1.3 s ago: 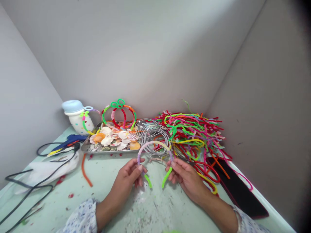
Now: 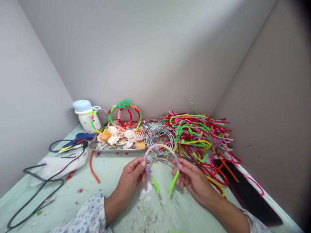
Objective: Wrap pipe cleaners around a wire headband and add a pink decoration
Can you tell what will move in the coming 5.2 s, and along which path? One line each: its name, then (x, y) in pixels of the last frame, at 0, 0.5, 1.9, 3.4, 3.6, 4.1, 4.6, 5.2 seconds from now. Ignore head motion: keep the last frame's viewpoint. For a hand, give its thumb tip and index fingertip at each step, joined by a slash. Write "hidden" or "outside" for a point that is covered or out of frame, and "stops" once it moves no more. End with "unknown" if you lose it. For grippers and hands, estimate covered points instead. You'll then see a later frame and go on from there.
pastel wrapped headband with green ends: (161, 145) (153, 158) (157, 162) (159, 157) (161, 156) (159, 166) (159, 172) (160, 172)
left hand: (147, 161)/(150, 164) (143, 159)/(143, 161) (148, 164)/(148, 164) (143, 159)/(147, 158) (146, 161)/(148, 160) (151, 165)/(151, 165) (153, 167)/(151, 167) (153, 168)/(152, 168)
right hand: (177, 165)/(174, 164) (171, 187)/(171, 184) (204, 131)/(199, 133) (171, 166)/(170, 169) (174, 165)/(174, 169) (172, 175)/(173, 180) (172, 181)/(172, 184) (174, 179)/(174, 183)

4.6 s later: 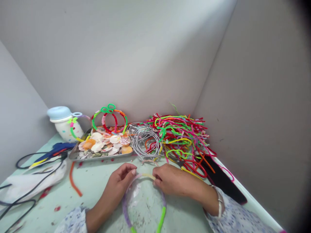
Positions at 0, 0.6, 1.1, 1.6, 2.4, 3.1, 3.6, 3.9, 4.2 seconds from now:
pastel wrapped headband with green ends: (144, 175) (146, 174) (149, 167) (147, 172) (169, 159) (144, 176) stops
left hand: (138, 170)/(137, 170) (138, 172)/(138, 171) (137, 171)/(138, 171) (134, 169)/(134, 168) (130, 167)/(132, 166) (132, 167)/(133, 168) (134, 170)/(134, 170) stops
right hand: (157, 181)/(158, 185) (159, 179)/(159, 183) (162, 172)/(162, 176) (160, 176)/(161, 180) (177, 165)/(181, 170) (156, 180)/(156, 181) (179, 120)/(178, 122) (181, 112)/(179, 112) (177, 117)/(174, 118)

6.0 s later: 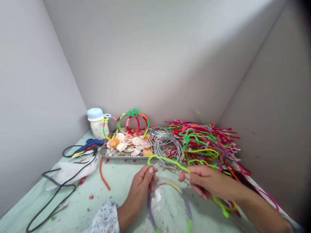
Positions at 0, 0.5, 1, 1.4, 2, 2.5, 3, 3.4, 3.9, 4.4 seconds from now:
lime green pipe cleaner: (186, 170) (215, 116) hidden hidden hidden hidden hidden hidden hidden hidden
orange pipe cleaner: hidden hidden hidden hidden hidden hidden hidden (199, 114) (209, 103) (185, 144)
left hand: (153, 167)/(158, 173) (154, 166)/(158, 172) (153, 165)/(157, 171) (149, 163)/(154, 168) (152, 164)/(155, 169) (153, 164)/(156, 170) (153, 164)/(156, 171) (153, 164)/(156, 171) (153, 165)/(156, 171) (155, 166)/(158, 174)
right hand: (185, 171)/(182, 179) (208, 119)/(211, 123) (200, 124)/(198, 125) (192, 128)/(188, 130) (194, 126)/(192, 122) (197, 120)/(195, 121) (197, 125)/(196, 124) (201, 116)/(200, 118) (209, 106)/(210, 108) (190, 147)/(192, 151)

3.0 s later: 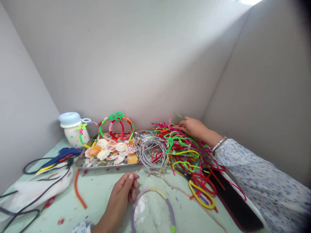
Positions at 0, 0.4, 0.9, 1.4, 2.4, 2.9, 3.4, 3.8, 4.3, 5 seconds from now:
orange pipe cleaner: hidden (182, 118) (190, 107) (168, 148) (160, 170) (172, 156) (184, 168) stops
pink pipe cleaner: hidden hidden hidden hidden hidden hidden hidden (173, 132) (173, 132) (177, 126)
left hand: (135, 173)/(139, 179) (135, 173)/(139, 180) (136, 174)/(140, 180) (137, 175)/(141, 183) (147, 186)/(146, 192) (145, 181)/(145, 185) (147, 183)/(145, 189) (146, 182)/(145, 188) (146, 182)/(145, 189) (136, 173)/(141, 180)
right hand: (180, 128)/(180, 127) (184, 120)/(183, 121) (190, 110)/(191, 112) (173, 152)/(174, 155) (170, 172)/(165, 173) (186, 159)/(184, 163) (198, 157)/(195, 159) (184, 126)/(181, 125) (181, 132)/(180, 135) (183, 124)/(182, 126)

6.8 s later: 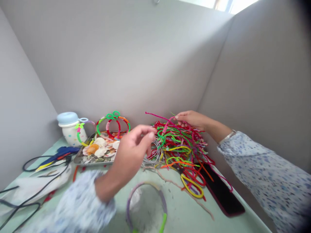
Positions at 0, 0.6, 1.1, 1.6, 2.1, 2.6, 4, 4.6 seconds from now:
pink pipe cleaner: (173, 118) (166, 112) (159, 106) (124, 87) (149, 179) (146, 173) (155, 159) (163, 159)
left hand: (153, 134)/(156, 133) (169, 112)/(167, 112) (163, 106)/(162, 106) (131, 88)/(134, 88) (153, 179)/(152, 190) (141, 179)/(146, 178) (130, 163)/(133, 160) (134, 164)/(135, 167)
right hand: (175, 118)/(174, 122) (174, 124)/(174, 121) (169, 127)/(168, 128) (174, 129)/(174, 126) (155, 189)/(147, 176) (155, 173)/(154, 175) (178, 153)/(176, 153) (191, 150)/(191, 155)

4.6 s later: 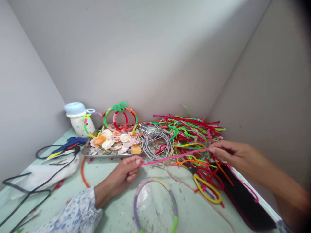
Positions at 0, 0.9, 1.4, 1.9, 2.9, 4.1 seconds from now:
pink pipe cleaner: (175, 157) (179, 155) (186, 159) (190, 160) (144, 195) (188, 180)
left hand: (142, 160)/(143, 163) (140, 165)/(143, 162) (139, 166)/(140, 164) (147, 176)/(149, 174) (149, 172)/(148, 173) (155, 183)/(156, 186)
right hand: (211, 149)/(209, 155) (221, 143)/(231, 154) (231, 144)/(241, 155) (232, 133)/(242, 147) unknown

